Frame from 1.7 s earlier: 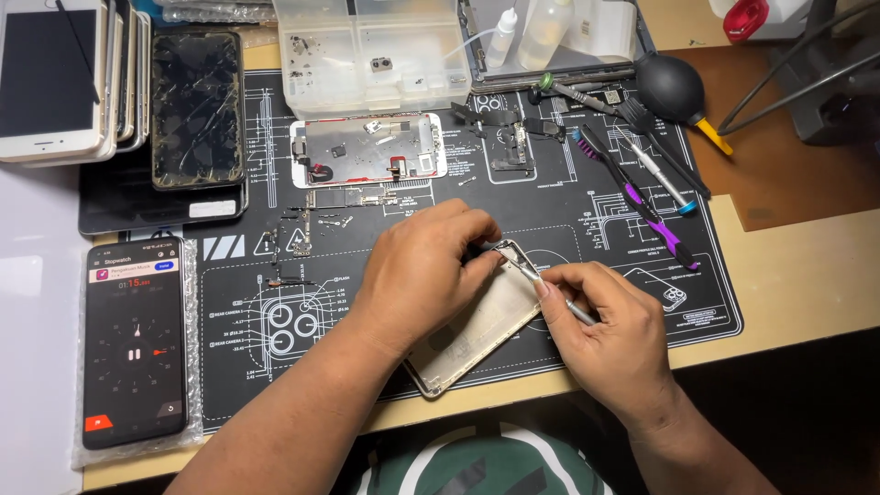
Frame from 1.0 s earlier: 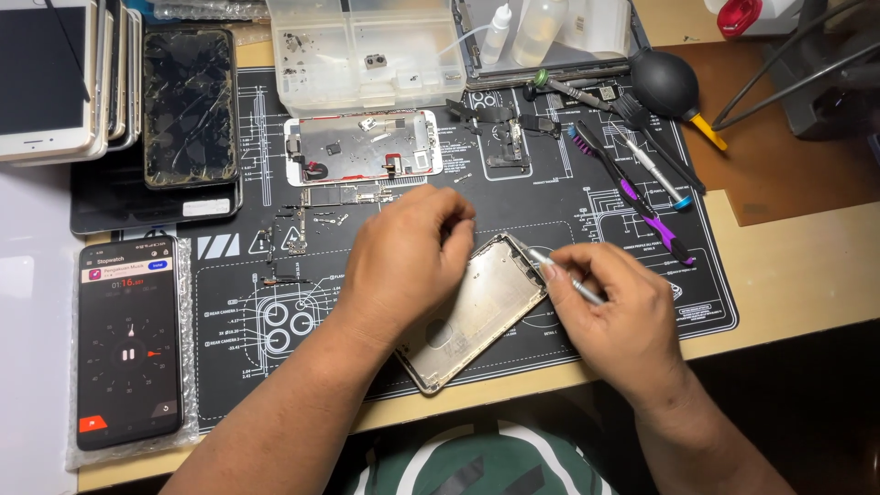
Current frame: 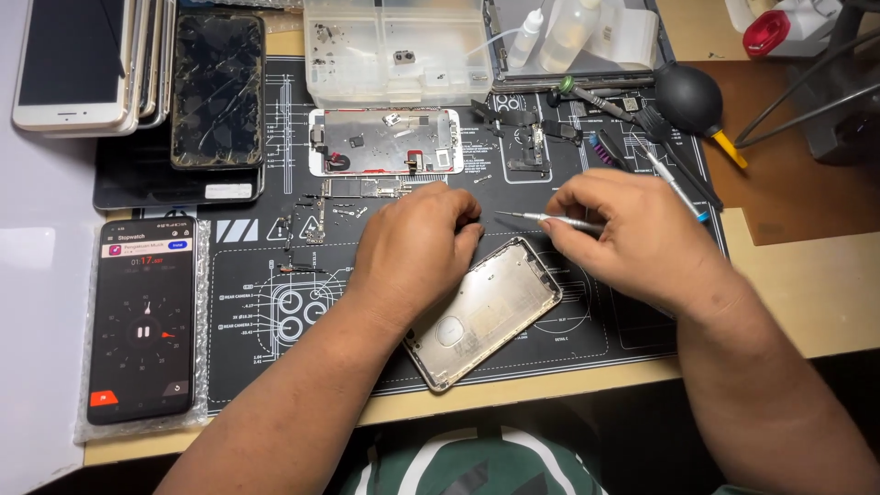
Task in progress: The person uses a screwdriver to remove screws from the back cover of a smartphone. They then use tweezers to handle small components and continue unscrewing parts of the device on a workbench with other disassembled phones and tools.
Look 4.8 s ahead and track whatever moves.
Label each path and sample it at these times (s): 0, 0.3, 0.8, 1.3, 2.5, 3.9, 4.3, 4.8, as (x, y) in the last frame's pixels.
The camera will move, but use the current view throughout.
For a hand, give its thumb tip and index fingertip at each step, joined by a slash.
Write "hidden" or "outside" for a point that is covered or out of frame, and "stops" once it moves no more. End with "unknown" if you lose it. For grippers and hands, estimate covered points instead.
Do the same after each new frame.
silver screwdriver with red cap: (564, 223) (565, 155) (600, 166) (595, 144) (561, 161) (567, 163) (573, 163) (604, 143)
left hand: (469, 230)/(470, 221) (492, 221)/(470, 230) (488, 216)/(470, 220) (454, 174)/(450, 211) (466, 159)/(477, 180) (461, 156)/(479, 177) (457, 161)/(476, 178) (497, 259)/(479, 244)
right hand: (551, 221)/(555, 217) (563, 155)/(560, 144) (609, 148)/(574, 142) (565, 159)/(542, 150) (518, 179)/(510, 158) (520, 179)/(510, 158) (525, 177)/(515, 158) (548, 154)/(545, 138)

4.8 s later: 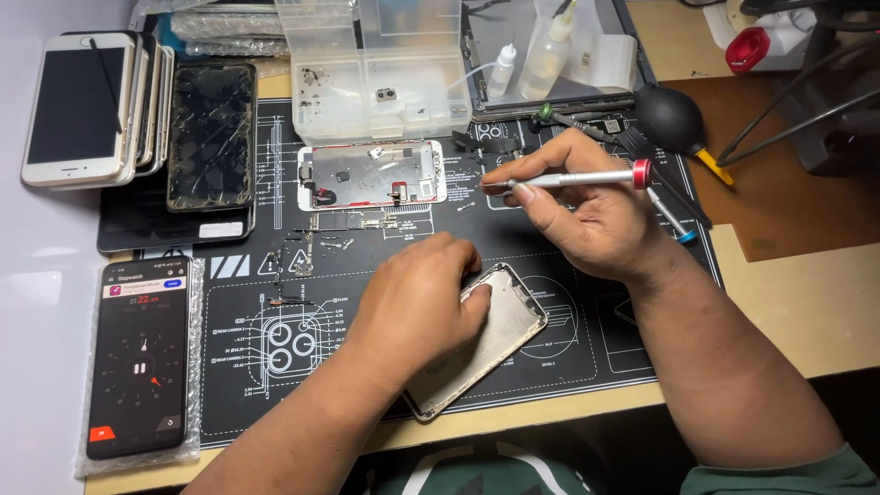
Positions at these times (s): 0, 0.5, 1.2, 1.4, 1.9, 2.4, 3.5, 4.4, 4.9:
silver screwdriver with red cap: (572, 179) (570, 182) (611, 284) (577, 321) (553, 328) (555, 327) (547, 326) stops
left hand: (483, 288)/(467, 272) (479, 278)/(461, 285) (473, 276)/(473, 285) (476, 276)/(473, 288) (475, 276)/(477, 284) (474, 277)/(478, 287) (485, 277)/(478, 284) (470, 267)/(475, 286) (481, 277)/(474, 286)
right hand: (519, 191)/(516, 175) (519, 198)/(516, 177) (610, 296)/(575, 254) (578, 337)/(575, 313) (548, 339)/(548, 324) (549, 339)/(550, 321) (541, 335)/(539, 319) stops

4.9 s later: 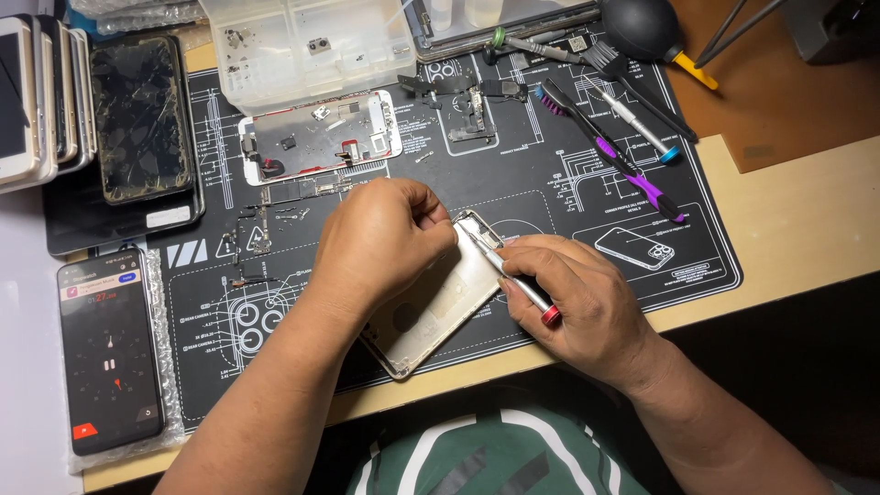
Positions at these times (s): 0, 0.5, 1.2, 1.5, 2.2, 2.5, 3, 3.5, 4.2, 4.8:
silver screwdriver with red cap: (510, 272) (502, 264) (510, 273) (511, 275) (508, 273) (504, 262) (515, 268) (515, 269) (514, 270) (530, 274)
right hand: (504, 281)/(500, 265) (507, 280)/(499, 269) (501, 280)/(519, 279) (506, 284)/(516, 270) (501, 281)/(514, 276) (510, 271)/(516, 279) (503, 272)/(515, 261) (507, 270)/(512, 261) (512, 272)/(511, 266) (521, 274)/(526, 265)

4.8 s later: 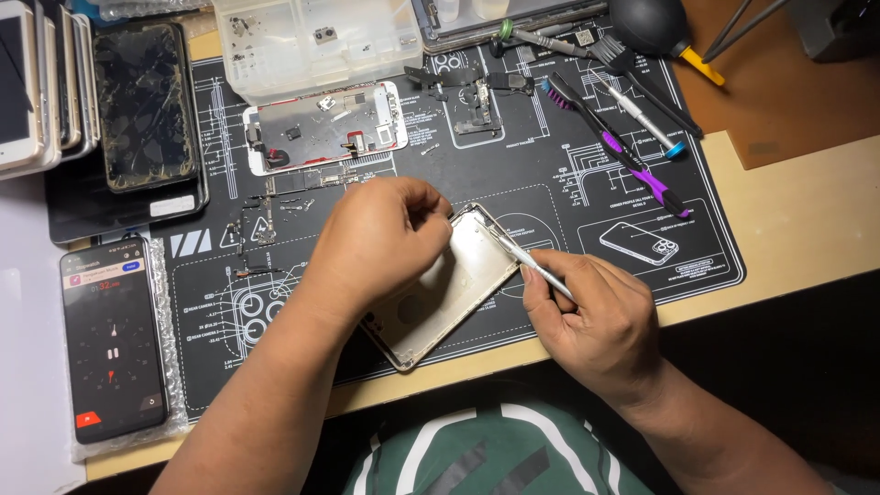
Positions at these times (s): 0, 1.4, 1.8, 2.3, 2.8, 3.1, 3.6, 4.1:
silver screwdriver with red cap: (536, 268) (516, 272) (507, 270) stops
left hand: (436, 221)/(443, 225) (442, 222)/(437, 200) (442, 226)/(431, 213) stops
right hand: (527, 267)/(532, 259) (517, 279)/(518, 264) (506, 277)/(507, 262) stops

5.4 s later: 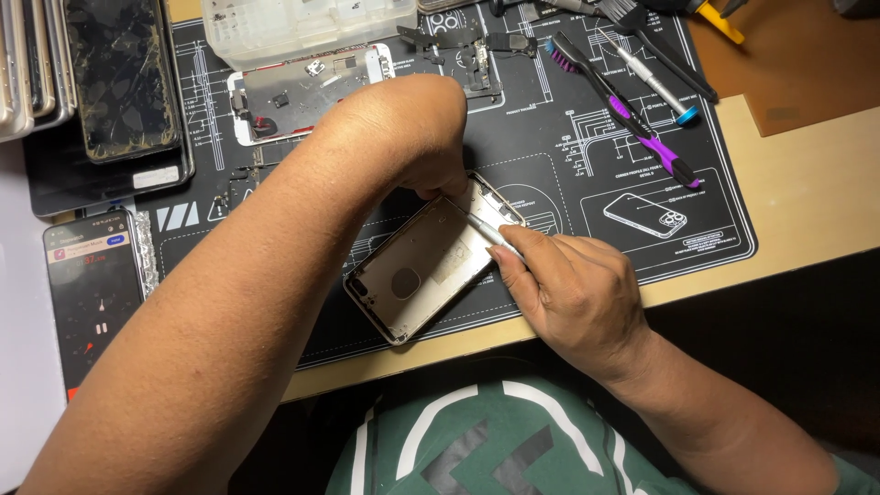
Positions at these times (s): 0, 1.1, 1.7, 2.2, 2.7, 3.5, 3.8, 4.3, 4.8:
silver screwdriver with red cap: (499, 241) (495, 245) (502, 250) (497, 245) (505, 251) (525, 202) (461, 148) (436, 97) (435, 91)
left hand: (434, 192)/(424, 179) (444, 199)/(430, 183) (449, 201)/(436, 181) (449, 202)/(435, 187) (450, 204)/(434, 194) (423, 171)/(421, 175) (437, 242)/(399, 265) unknown
right hand: (499, 247)/(507, 233) (499, 256)/(510, 255) (501, 266)/(521, 245) (503, 257)/(526, 281) (502, 256)/(517, 249) (532, 219)/(548, 218) (469, 174)/(491, 163) (465, 123)/(477, 119) (466, 118)/(476, 111)

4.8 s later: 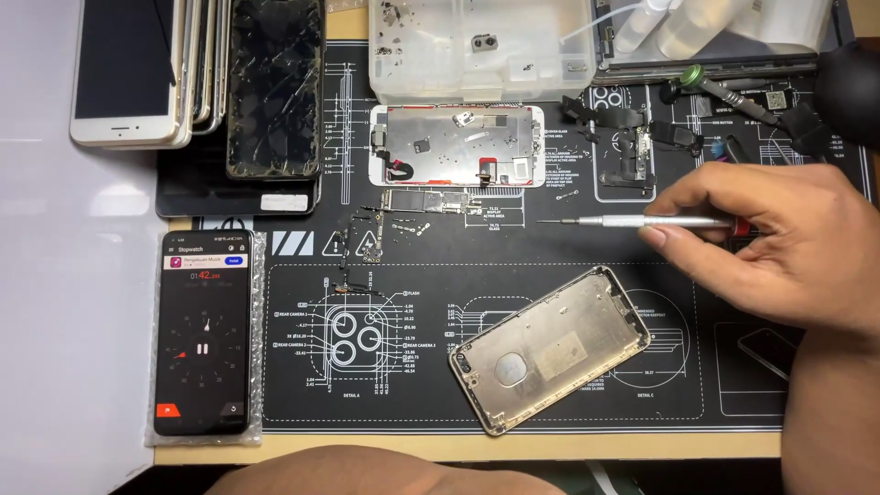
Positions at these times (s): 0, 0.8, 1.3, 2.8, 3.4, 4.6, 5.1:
silver phone back cover: (549, 351) (549, 351) (571, 340) (519, 332) (522, 342) (556, 348) (552, 338)
silver screwdriver with red cap: (649, 221) (776, 230) (665, 248) (668, 278) (668, 278) (668, 278) hidden
black tweezers: hidden hidden hidden (781, 100) (652, 197) (661, 198) (649, 250)
right hand: (646, 234)/(657, 228) (744, 210)/(719, 219) (627, 267)/(639, 250) (792, 150)/(803, 139) (639, 209)/(628, 190) (636, 212)/(622, 194) (610, 273)/(605, 256)

